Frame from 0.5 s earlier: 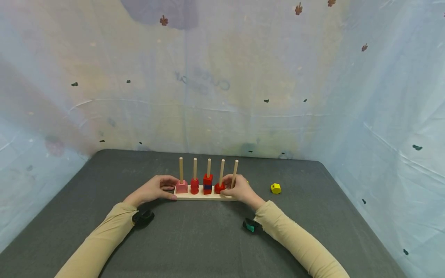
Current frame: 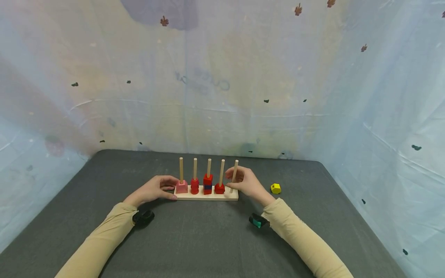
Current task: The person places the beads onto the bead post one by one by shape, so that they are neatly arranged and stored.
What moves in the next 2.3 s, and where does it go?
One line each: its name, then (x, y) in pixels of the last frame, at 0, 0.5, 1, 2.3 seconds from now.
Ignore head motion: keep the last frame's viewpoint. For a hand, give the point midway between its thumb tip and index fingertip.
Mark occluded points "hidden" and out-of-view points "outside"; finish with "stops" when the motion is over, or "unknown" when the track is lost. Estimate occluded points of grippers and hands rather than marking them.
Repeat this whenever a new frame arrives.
right hand: (223, 180) (246, 168) (266, 175) (271, 185)

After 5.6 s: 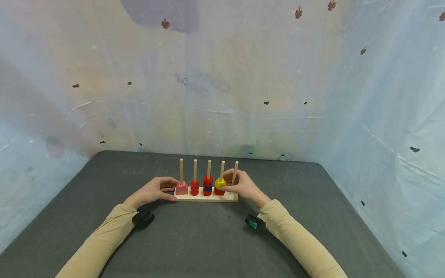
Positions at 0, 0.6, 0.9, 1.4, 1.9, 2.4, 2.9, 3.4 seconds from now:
yellow hexagonal bead: (244, 186) (244, 186) (244, 186) (244, 186) (246, 186) (247, 188) (248, 186) (248, 158)
right hand: (218, 184) (237, 176) (241, 179) (240, 183) (241, 185) (243, 189) (243, 186) (243, 158)

